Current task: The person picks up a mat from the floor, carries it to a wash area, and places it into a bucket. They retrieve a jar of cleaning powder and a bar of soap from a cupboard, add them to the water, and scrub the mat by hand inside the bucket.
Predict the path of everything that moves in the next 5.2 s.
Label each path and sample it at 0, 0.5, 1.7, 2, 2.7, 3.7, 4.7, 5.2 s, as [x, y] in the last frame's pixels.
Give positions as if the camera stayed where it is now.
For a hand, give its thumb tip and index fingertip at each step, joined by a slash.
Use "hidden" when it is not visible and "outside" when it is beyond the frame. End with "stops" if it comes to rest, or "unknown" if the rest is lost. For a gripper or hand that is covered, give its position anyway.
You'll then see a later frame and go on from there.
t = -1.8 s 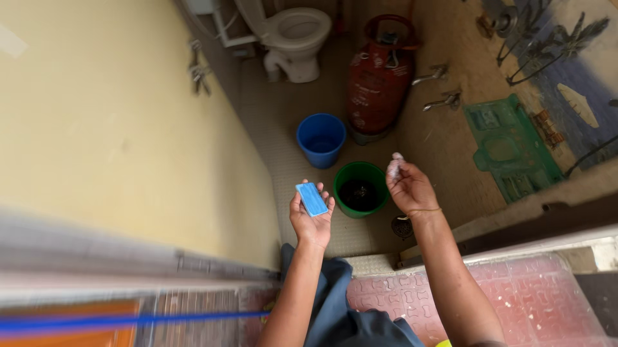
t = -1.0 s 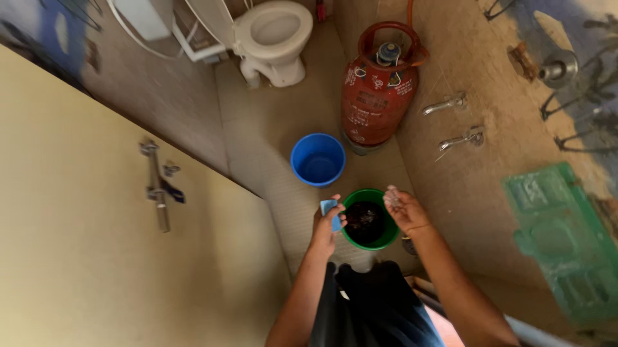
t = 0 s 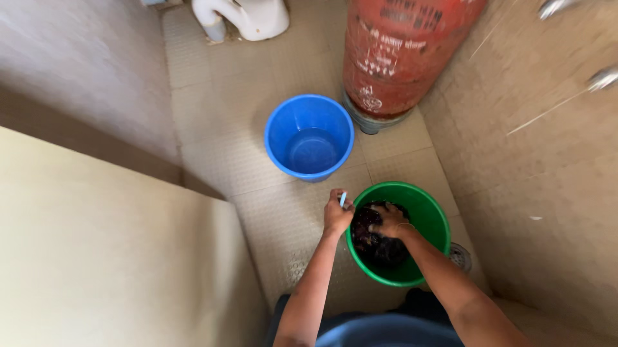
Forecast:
blue soap bar: [343, 200] [349, 186] [339, 207] [337, 206] [325, 220] [315, 244] [273, 231] [285, 216]
blue plastic bucket: [309, 138] [309, 138] [309, 138] [309, 138] [309, 138] [297, 205] [293, 207] [298, 203]
green plastic bucket: [399, 234] [392, 224] [386, 220] [381, 217] [380, 237] stops
dark maroon patterned cloth: [378, 236] [373, 228] [373, 218] [372, 214] [355, 269] stops
left hand: [350, 206]/[344, 193] [360, 195]/[354, 180] [347, 207]/[337, 195] [344, 207]/[335, 194] [335, 212]/[324, 206] [293, 238]/[308, 230] [263, 230]/[252, 210] [271, 208]/[275, 200]
right hand: [368, 222]/[377, 203] [360, 230]/[358, 203] [357, 217]/[363, 194] [357, 213]/[361, 191] [350, 203]/[357, 199] [280, 219]/[289, 213] [334, 220]/[339, 222] [329, 208]/[334, 209]

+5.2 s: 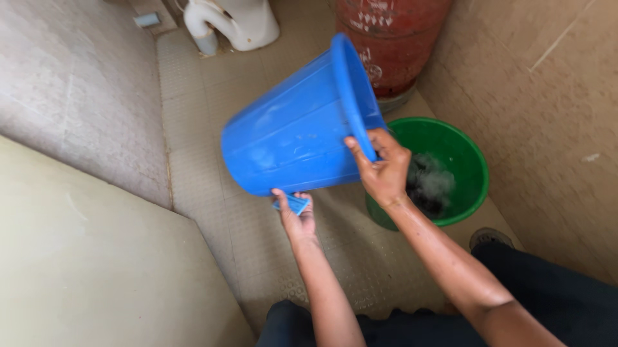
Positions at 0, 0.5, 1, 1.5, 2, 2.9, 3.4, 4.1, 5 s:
blue soap bar: [293, 203] [311, 189] [284, 178] [348, 201] [343, 159] [336, 178] [325, 178] [354, 168] [364, 161]
blue plastic bucket: [307, 125] [326, 152] [314, 141] [299, 114] stops
dark maroon patterned cloth: [425, 188] [425, 188] [425, 188] [425, 188] [399, 183] [418, 185] [422, 182] [401, 181] [418, 182]
left hand: [273, 191]/[279, 187] [320, 178]/[302, 176] [289, 168]/[276, 164] [351, 187]/[344, 185] [360, 155]/[343, 143] [330, 167]/[328, 162] [316, 167]/[316, 161] [354, 157]/[348, 148] [376, 154]/[368, 145]
right hand: [350, 138]/[358, 142] [321, 173]/[320, 163] [285, 146]/[289, 135] [346, 156]/[338, 142] [375, 211]/[369, 183] [383, 170]/[378, 178] [374, 188]/[384, 151] [389, 217]/[376, 196] [417, 171]/[427, 143]

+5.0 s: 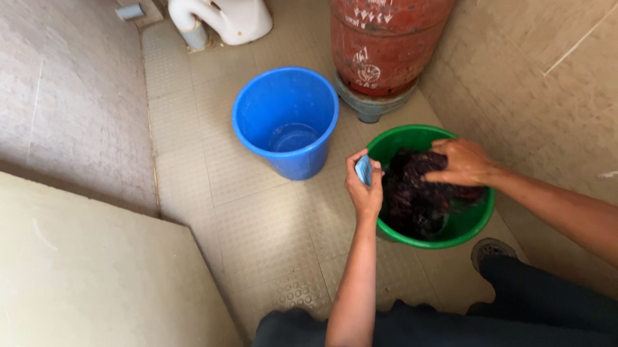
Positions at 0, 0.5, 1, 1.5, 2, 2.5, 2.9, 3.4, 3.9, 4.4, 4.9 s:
green plastic bucket: [430, 186] [434, 195] [432, 188] [429, 183] [437, 186] [438, 186] [441, 184] [440, 185] [437, 183] [441, 193] [436, 191]
dark maroon patterned cloth: [423, 190] [417, 200] [411, 203] [414, 189] [416, 180] [423, 184] [424, 192] [420, 188] [423, 186] [433, 197] [426, 208]
right hand: [422, 179]/[434, 147] [397, 238]/[382, 209] [387, 217]/[379, 198] [416, 200]/[396, 169] [386, 222]/[372, 204] [447, 174]/[420, 145] [406, 226]/[382, 212] [398, 223]/[383, 206] [447, 179]/[418, 151] [394, 231]/[381, 216] [419, 192]/[413, 189]

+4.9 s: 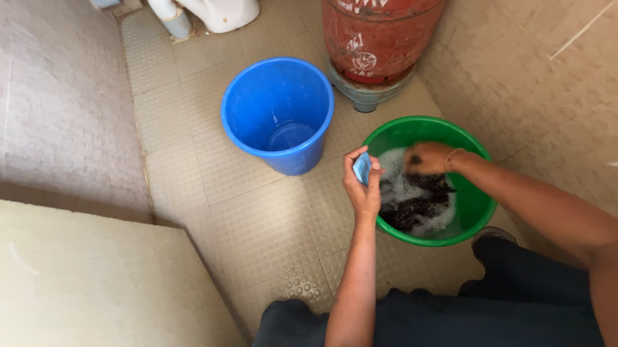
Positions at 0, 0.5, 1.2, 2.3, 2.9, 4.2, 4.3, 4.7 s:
green plastic bucket: [430, 181] [432, 180] [432, 181] [433, 174] [436, 181] [435, 167] stops
right hand: [412, 182]/[406, 179] [403, 190]/[407, 167] [401, 215]/[382, 180] [398, 222]/[388, 213] [407, 160]/[400, 155] [385, 207]/[375, 196] [381, 208]/[372, 195] [414, 198]/[397, 174]

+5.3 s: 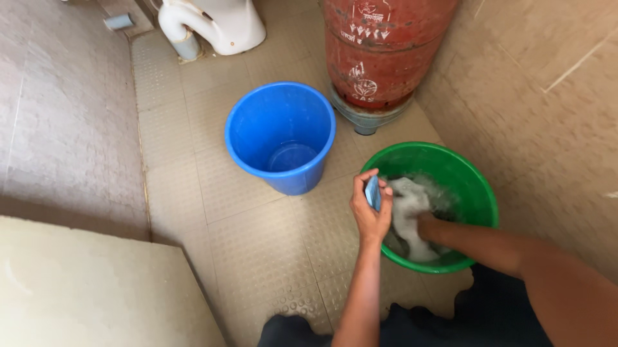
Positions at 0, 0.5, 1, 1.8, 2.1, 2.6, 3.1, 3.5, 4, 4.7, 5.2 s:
blue soap bar: [373, 192] [376, 201] [367, 198] [361, 202] [362, 201] [360, 199] [360, 201] [360, 201] [367, 202] [341, 206] [379, 208]
green plastic bucket: [429, 207] [435, 214] [432, 210] [431, 213] [431, 217] [429, 212] [430, 215] [430, 216] [435, 217] [423, 205] [436, 168]
dark grey woven mat: [435, 207] [422, 206] [482, 110] [429, 220] [429, 224] [429, 217] [433, 221] [440, 222] [440, 219] [409, 217] [420, 173]
left hand: [387, 186]/[375, 171] [391, 185]/[379, 174] [367, 180]/[364, 171] [361, 196]/[358, 181] [371, 193]/[363, 180] [366, 194]/[360, 181] [371, 194]/[363, 181] [373, 193]/[364, 180] [378, 192]/[368, 181] [346, 196]/[337, 189] [394, 204]/[384, 193]
right hand: [419, 248]/[398, 220] [438, 209]/[418, 180] [549, 129]/[534, 78] [383, 241]/[379, 215] [383, 244]/[379, 222] [388, 254]/[384, 234] [397, 255]/[392, 238] [400, 258]/[401, 249] [401, 257]/[401, 247] [403, 209]/[408, 190] [421, 175]/[450, 162]

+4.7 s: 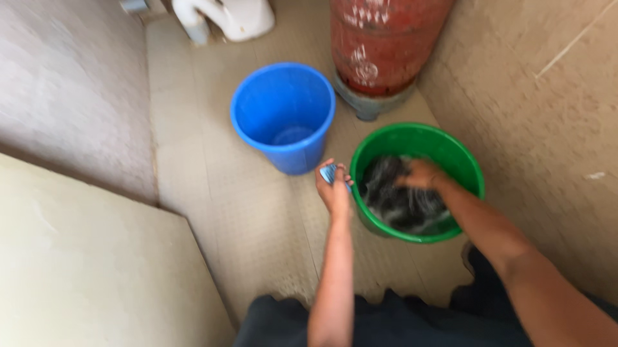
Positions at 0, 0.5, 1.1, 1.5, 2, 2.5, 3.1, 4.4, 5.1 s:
blue soap bar: [331, 174] [370, 175] [376, 157] [373, 160] [386, 186] [294, 253] [248, 286] [252, 243] [252, 243]
green plastic bucket: [417, 182] [431, 145] [434, 144] [433, 146] [448, 150] [449, 161] [449, 161] [421, 185] [423, 168]
dark maroon patterned cloth: [387, 178] [387, 178] [387, 178] [387, 178] [387, 178] [387, 178] [387, 178] [423, 199] [425, 164]
dark grey woven mat: [404, 196] [417, 153] [424, 145] [427, 144] [442, 97] [359, 131] [277, 238] stops
left hand: [338, 167]/[330, 161] [385, 177]/[377, 166] [399, 169]/[374, 149] [397, 172]/[369, 152] [409, 171]/[373, 157] [309, 201]/[305, 197] [263, 257]/[256, 255] [374, 209]/[360, 185] [382, 201]/[367, 179]
right hand: [396, 185]/[403, 167] [417, 153]/[446, 140] [395, 175]/[382, 161] [393, 177]/[386, 164] [467, 73]/[480, 53] [397, 55]/[368, 63] [283, 196]/[282, 177] [395, 205]/[398, 163] [440, 145]/[442, 123]

